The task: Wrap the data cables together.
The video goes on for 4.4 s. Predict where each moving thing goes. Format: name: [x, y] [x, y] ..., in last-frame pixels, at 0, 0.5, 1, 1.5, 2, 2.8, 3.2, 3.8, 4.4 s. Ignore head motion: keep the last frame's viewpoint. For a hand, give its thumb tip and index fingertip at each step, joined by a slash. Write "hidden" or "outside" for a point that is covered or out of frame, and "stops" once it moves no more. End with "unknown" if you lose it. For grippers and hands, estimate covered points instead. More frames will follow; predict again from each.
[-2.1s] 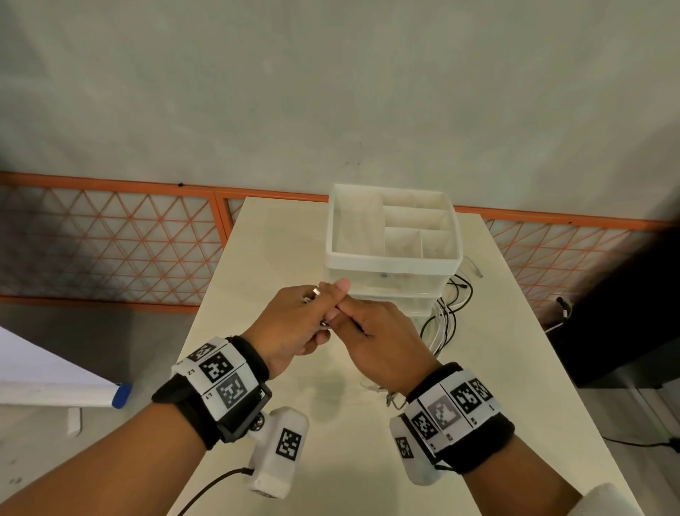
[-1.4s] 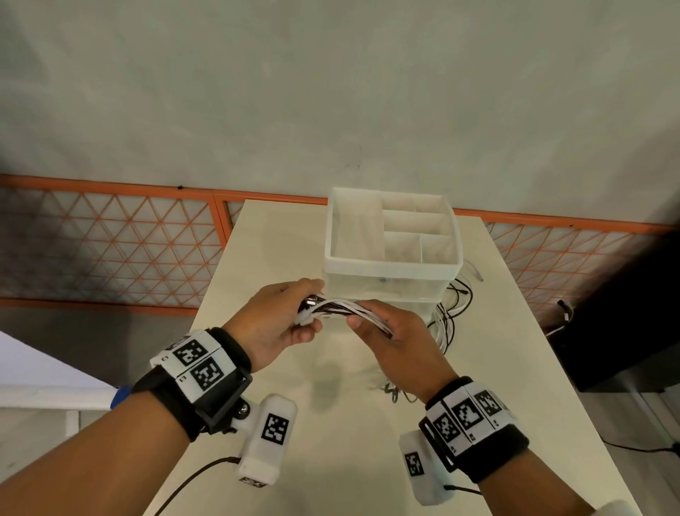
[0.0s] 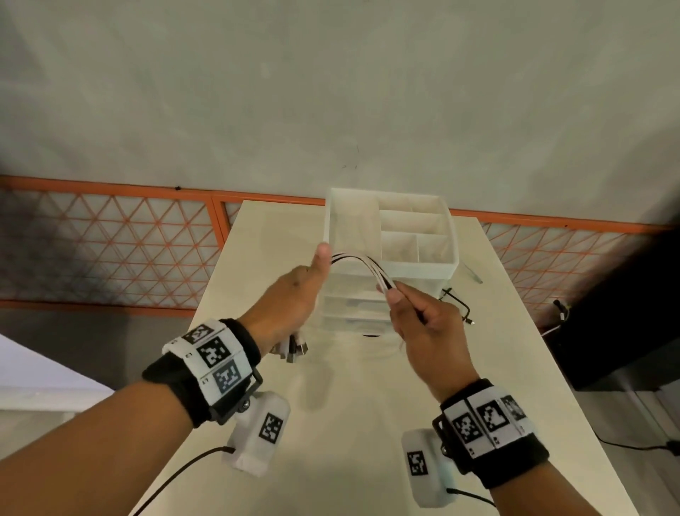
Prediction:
bundle of black and white data cables: [356, 261] [319, 310] [334, 309] [309, 300] [339, 328] [311, 298] [312, 306] [323, 296] [301, 265]
left hand: [325, 240]/[331, 287] [350, 286]/[335, 316] [363, 316]/[341, 337] [342, 260]/[327, 301] [350, 364]/[333, 348] [360, 283]/[340, 312] [337, 309]/[336, 312] [339, 304]/[346, 307] [322, 247]/[333, 256]
right hand: [398, 291]/[378, 287] [364, 299]/[351, 280] [348, 290]/[332, 278] [318, 356]/[343, 368] [387, 317]/[399, 328] [326, 323]/[312, 322] [344, 302]/[333, 252] [338, 280]/[337, 229] [322, 322]/[333, 322]

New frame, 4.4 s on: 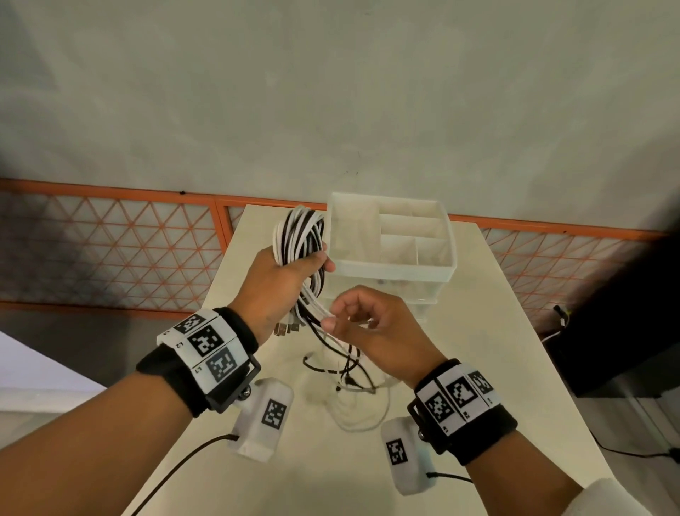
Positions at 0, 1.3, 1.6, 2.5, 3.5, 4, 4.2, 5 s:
bundle of black and white data cables: [303, 266] [285, 259] [293, 259] [331, 296] [351, 324] [348, 318] [330, 300] [311, 300]
left hand: [324, 249]/[334, 257] [289, 229]/[305, 240] [300, 229]/[318, 240] [345, 305]/[355, 303] [376, 337]/[359, 342] [372, 330]/[366, 330] [339, 310]/[341, 310] [341, 270]/[347, 291]
right hand: [323, 321]/[334, 322] [407, 337]/[373, 311] [382, 345]/[374, 311] [348, 273]/[328, 232] [383, 316]/[382, 329] [384, 314]/[384, 318] [360, 293]/[365, 297] [323, 306]/[320, 274]

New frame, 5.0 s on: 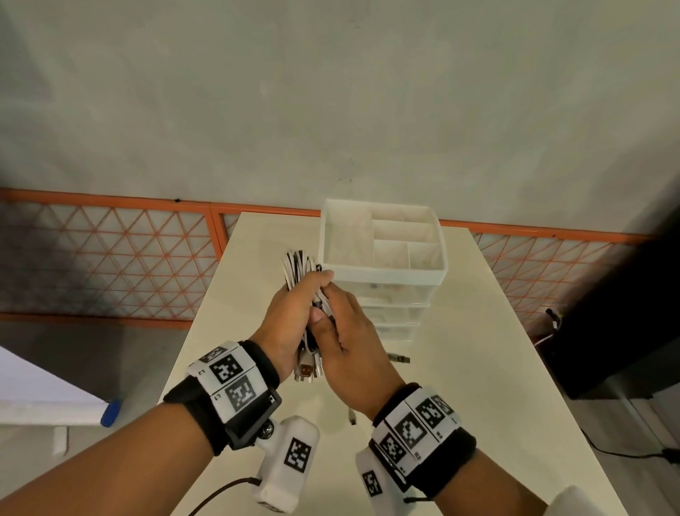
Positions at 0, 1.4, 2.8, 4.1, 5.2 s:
bundle of black and white data cables: [305, 303] [335, 320] [321, 317] [329, 309] [343, 343]
left hand: [334, 273]/[341, 293] [359, 343]/[355, 335] [360, 297]/[361, 311] [328, 306]/[318, 296] [349, 343]/[345, 339]
right hand: [317, 309]/[313, 277] [355, 322]/[336, 321] [341, 317]/[332, 317] [313, 354]/[323, 288] [340, 376]/[346, 326]

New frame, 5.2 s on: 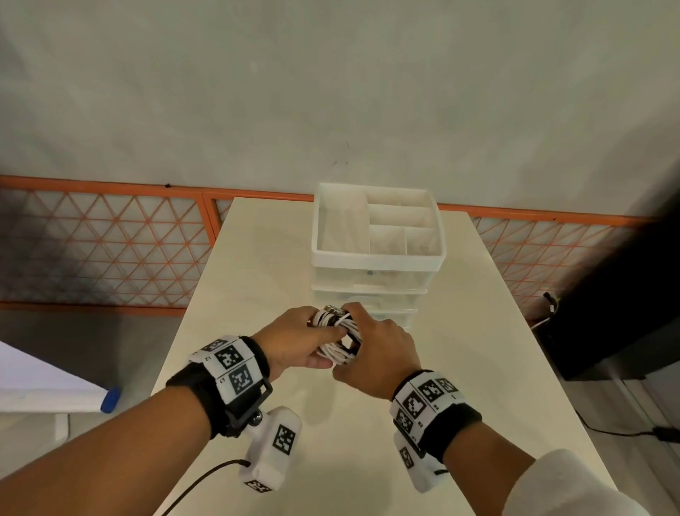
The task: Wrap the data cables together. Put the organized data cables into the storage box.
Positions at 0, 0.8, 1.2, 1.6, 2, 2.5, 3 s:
bundle of black and white data cables: [338, 332] [390, 320] [391, 311] [362, 301] [350, 320] [360, 319] [371, 322]
clear plastic drawer: [385, 318] [366, 313] [362, 324] [365, 335] stops
left hand: [344, 333]/[339, 328] [372, 294]/[376, 303] [371, 334]/[364, 338] [332, 344]/[339, 333] [338, 331]/[347, 299] [354, 339]/[355, 322] [359, 336]/[353, 320]
right hand: [334, 366]/[341, 314] [384, 351]/[395, 307] [388, 345]/[391, 298] [369, 334]/[363, 282] [364, 346]/[346, 307] [357, 334]/[345, 311] [375, 358]/[367, 341]

